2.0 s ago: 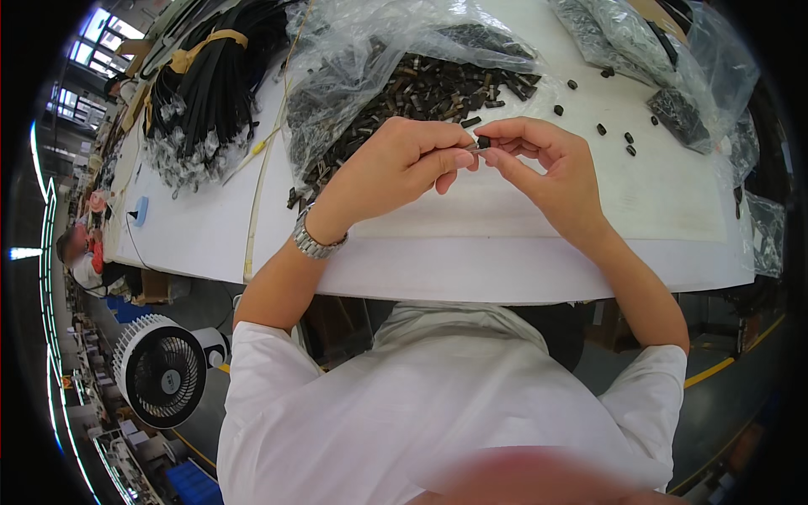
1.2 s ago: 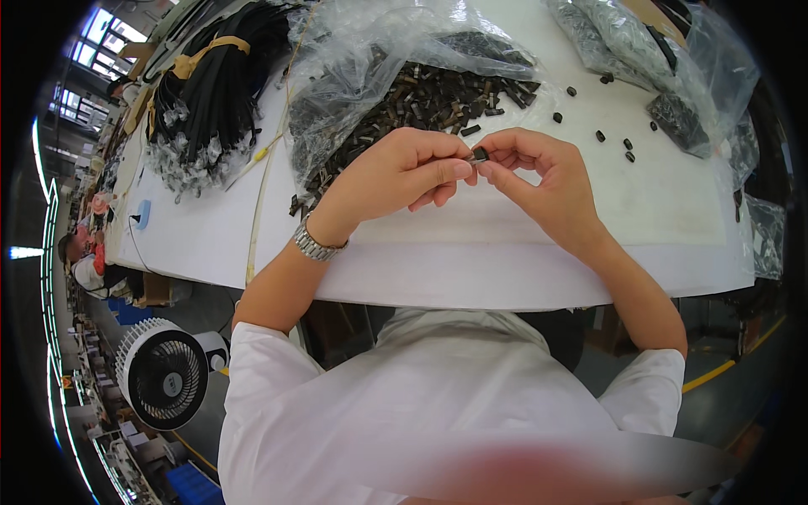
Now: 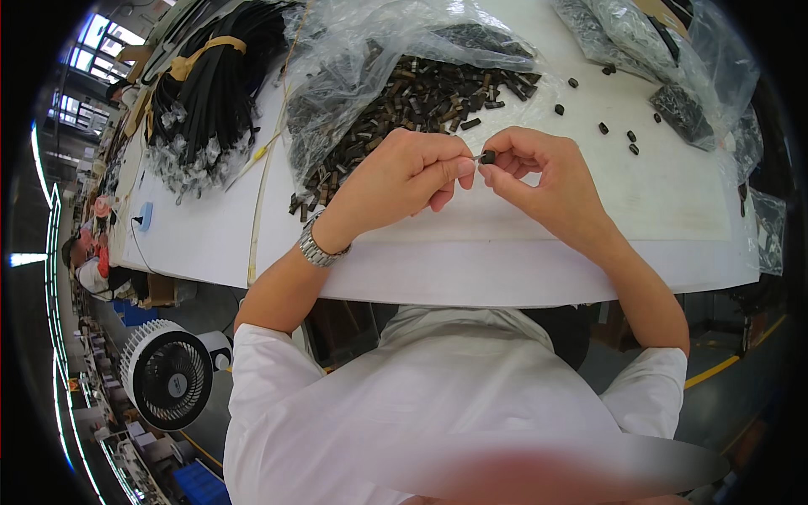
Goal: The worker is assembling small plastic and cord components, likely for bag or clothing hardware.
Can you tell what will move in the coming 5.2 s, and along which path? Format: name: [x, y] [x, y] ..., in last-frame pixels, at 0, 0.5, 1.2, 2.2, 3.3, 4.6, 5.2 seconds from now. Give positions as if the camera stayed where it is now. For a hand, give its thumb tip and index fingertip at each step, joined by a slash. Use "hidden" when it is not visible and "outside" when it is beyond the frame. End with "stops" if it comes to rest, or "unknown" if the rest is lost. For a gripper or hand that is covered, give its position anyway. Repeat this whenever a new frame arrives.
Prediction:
metal tweezers with yellow handle: [470, 159] [462, 149] [493, 189] hidden [449, 162] [507, 114] [470, 119]
small black plastic clip: [487, 157] [491, 143] [505, 187] [665, 168] stops
small black plastic clip: hidden hidden hidden hidden [510, 145] hidden [496, 123]
left hand: [470, 164]/[462, 185] [468, 163]/[463, 174] [495, 186]/[480, 225] [467, 117]/[466, 129] [496, 149]/[493, 148] [506, 130]/[489, 126] [484, 130]/[476, 124]
right hand: [489, 173]/[493, 167] [493, 165]/[495, 165] [489, 188]/[480, 185] [484, 125]/[479, 110] [515, 128]/[510, 129] [528, 109]/[519, 105] [507, 122]/[497, 127]

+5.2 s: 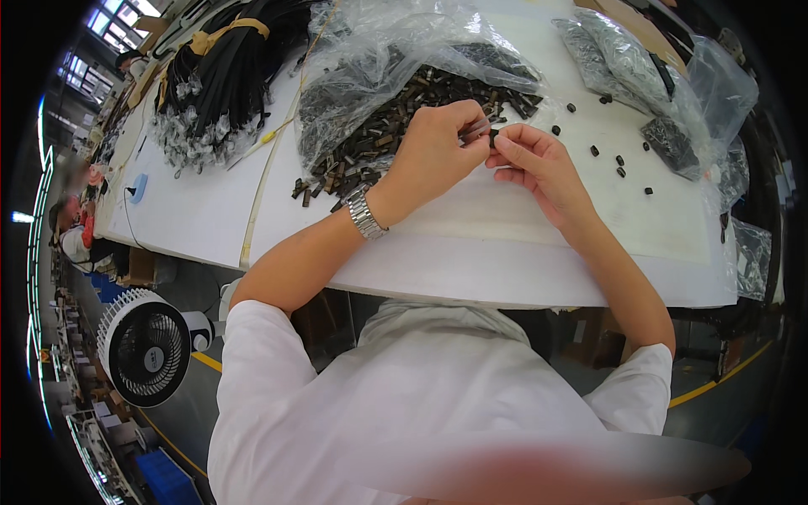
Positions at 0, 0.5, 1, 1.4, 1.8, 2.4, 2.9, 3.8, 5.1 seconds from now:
metal tweezers with yellow handle: [470, 130] [463, 144] [445, 143] [431, 170] [418, 174] [462, 140] [432, 145] [433, 129] [444, 122]
small black plastic clip: [492, 136] [479, 145] [488, 155] [465, 150] [462, 151] [479, 143] [484, 127] [475, 144] [486, 127]
left hand: [481, 141]/[474, 135] [471, 148]/[471, 139] [475, 150]/[475, 149] [459, 144]/[455, 144] [452, 143]/[450, 139] [473, 154]/[463, 149] [477, 136]/[483, 127] [467, 147]/[459, 141] [457, 126]/[465, 119]
right hand: [503, 136]/[493, 140] [486, 144]/[484, 149] [498, 149]/[490, 153] [479, 160]/[481, 162] [483, 161]/[485, 165] [482, 151]/[487, 146] [495, 135]/[489, 123] [488, 144]/[480, 137] [497, 131]/[488, 131]

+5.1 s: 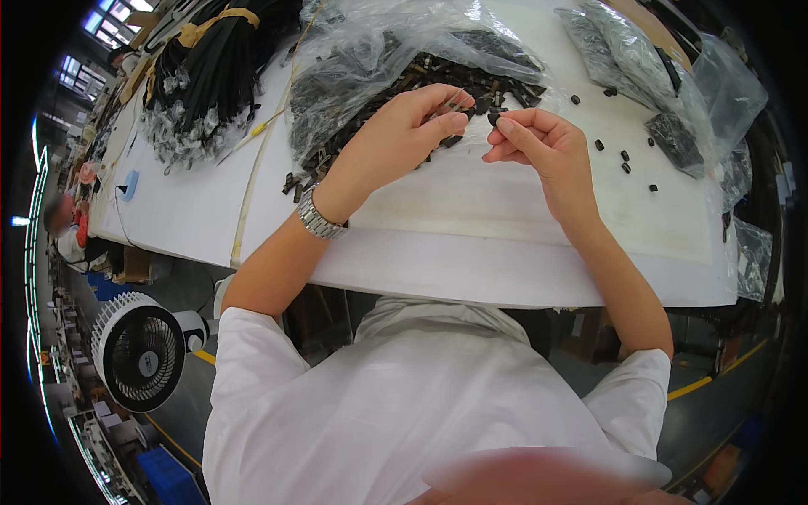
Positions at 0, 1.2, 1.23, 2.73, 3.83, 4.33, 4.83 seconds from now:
metal tweezers with yellow handle: [449, 111] hidden hidden [475, 152] hidden [478, 102] [490, 116]
small black plastic clip: [494, 117] [485, 131] [485, 131] [487, 153] hidden hidden hidden
left hand: [464, 116]/[472, 108] [471, 144]/[467, 150] [469, 144]/[466, 149] [475, 156]/[469, 173] [490, 117]/[490, 122] [477, 129]/[493, 117] [488, 135]/[498, 139]
right hand: [506, 123]/[495, 121] [489, 144]/[495, 129] [487, 144]/[493, 127] [491, 155]/[496, 153] [499, 113]/[492, 94] [505, 105]/[497, 85] [519, 108]/[503, 80]

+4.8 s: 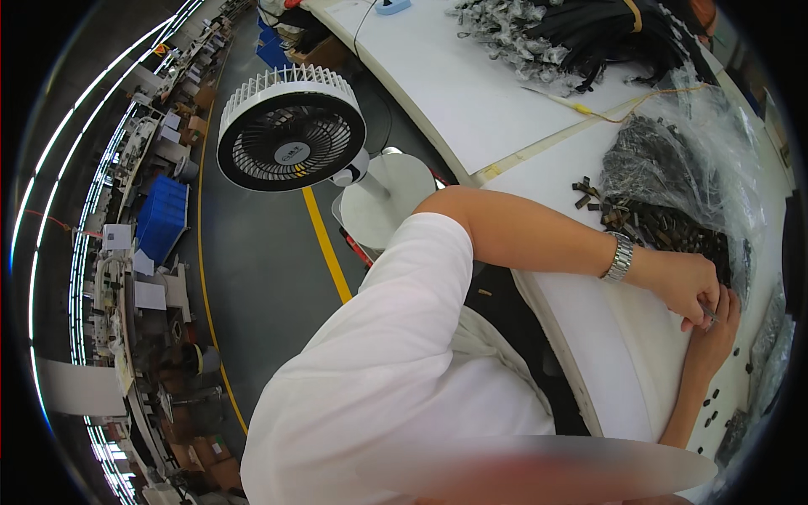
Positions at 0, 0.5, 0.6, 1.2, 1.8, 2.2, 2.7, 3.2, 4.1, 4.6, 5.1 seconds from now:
metal tweezers with yellow handle: [707, 309] [719, 296] [723, 300] [703, 271] [710, 273] [709, 284] [709, 293] [696, 303] [700, 301] [700, 303] [703, 289]
small black plastic clip: hidden hidden hidden [718, 307] [714, 292] [715, 297] [709, 312] [697, 314] [699, 309] [698, 312] [705, 302]
left hand: [695, 318]/[695, 325] [709, 312]/[702, 315] [708, 309]/[705, 312] [705, 287]/[701, 292] [712, 289]/[707, 289] [713, 295]/[708, 301] [710, 313]/[705, 313] [697, 309]/[692, 300] [697, 306]/[694, 295] [700, 307]/[696, 299] [703, 300]/[700, 291]
right hand: [711, 311]/[724, 285] [716, 309]/[723, 290] [725, 305]/[733, 288] [730, 305]/[723, 301] [721, 299]/[717, 289] [717, 307]/[715, 296] [712, 315]/[712, 304] [707, 315]/[705, 309] [703, 311]/[697, 311] [707, 316]/[701, 312] [713, 315]/[706, 307]

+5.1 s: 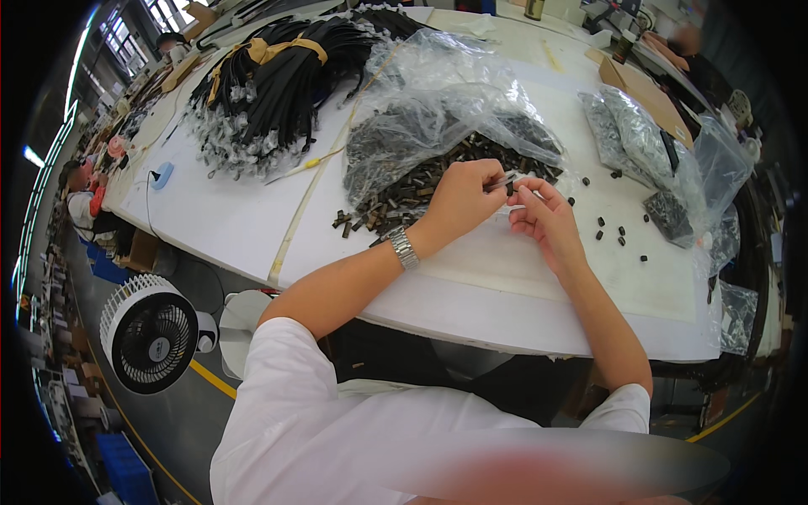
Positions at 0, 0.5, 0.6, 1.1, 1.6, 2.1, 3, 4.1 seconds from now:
metal tweezers with yellow handle: [497, 183] [506, 185] [506, 184] [515, 189] stops
small black plastic clip: [510, 188] hidden hidden hidden hidden hidden hidden [525, 199]
left hand: [505, 190]/[497, 187] [512, 188]/[507, 192] [511, 188]/[509, 192] [518, 190]/[512, 195] [518, 192]/[513, 197] stops
right hand: [525, 188]/[517, 189] [521, 328]/[347, 451] [453, 317]/[327, 484] [352, 319]/[321, 428] [359, 339]/[326, 427] [380, 360]/[345, 435] [341, 305]/[324, 383] [530, 187]/[526, 194]

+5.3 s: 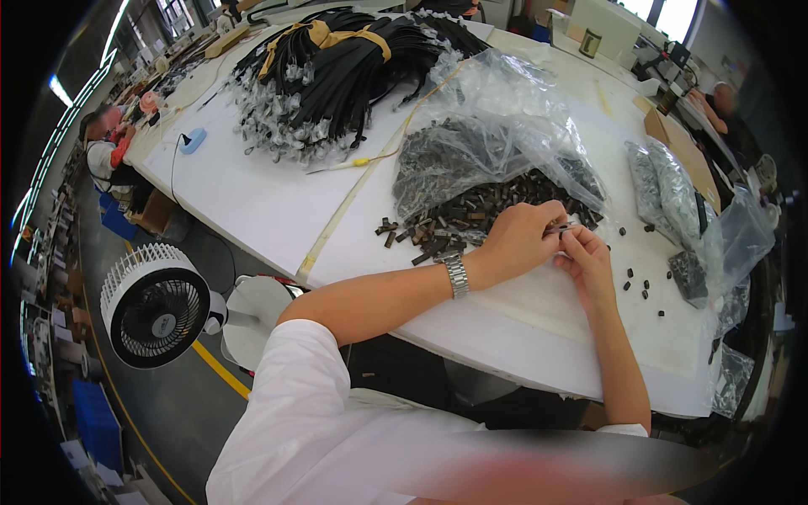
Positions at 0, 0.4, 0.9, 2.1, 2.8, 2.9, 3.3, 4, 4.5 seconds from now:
metal tweezers with yellow handle: [555, 229] [553, 219] [559, 232] [553, 223] [551, 225] [557, 229] [552, 229] [551, 233] [530, 222]
small black plastic clip: [562, 235] [560, 235] [559, 236] [571, 242] [564, 245] [569, 251] [565, 251] [553, 242] [565, 224]
left hand: [557, 233]/[554, 227] [551, 220]/[548, 217] [554, 232]/[554, 230] [568, 245]/[560, 243] [564, 250]/[558, 243] [564, 251]/[557, 244] [561, 256]/[557, 249] [547, 247]/[536, 238] [558, 223]/[554, 224]
right hand: [568, 231]/[560, 232] [566, 221]/[555, 221] [572, 228]/[561, 228] [573, 244]/[571, 242] [570, 244]/[571, 245] [572, 245]/[574, 246] [566, 255]/[567, 255] [551, 243]/[552, 245] [570, 228]/[570, 220]

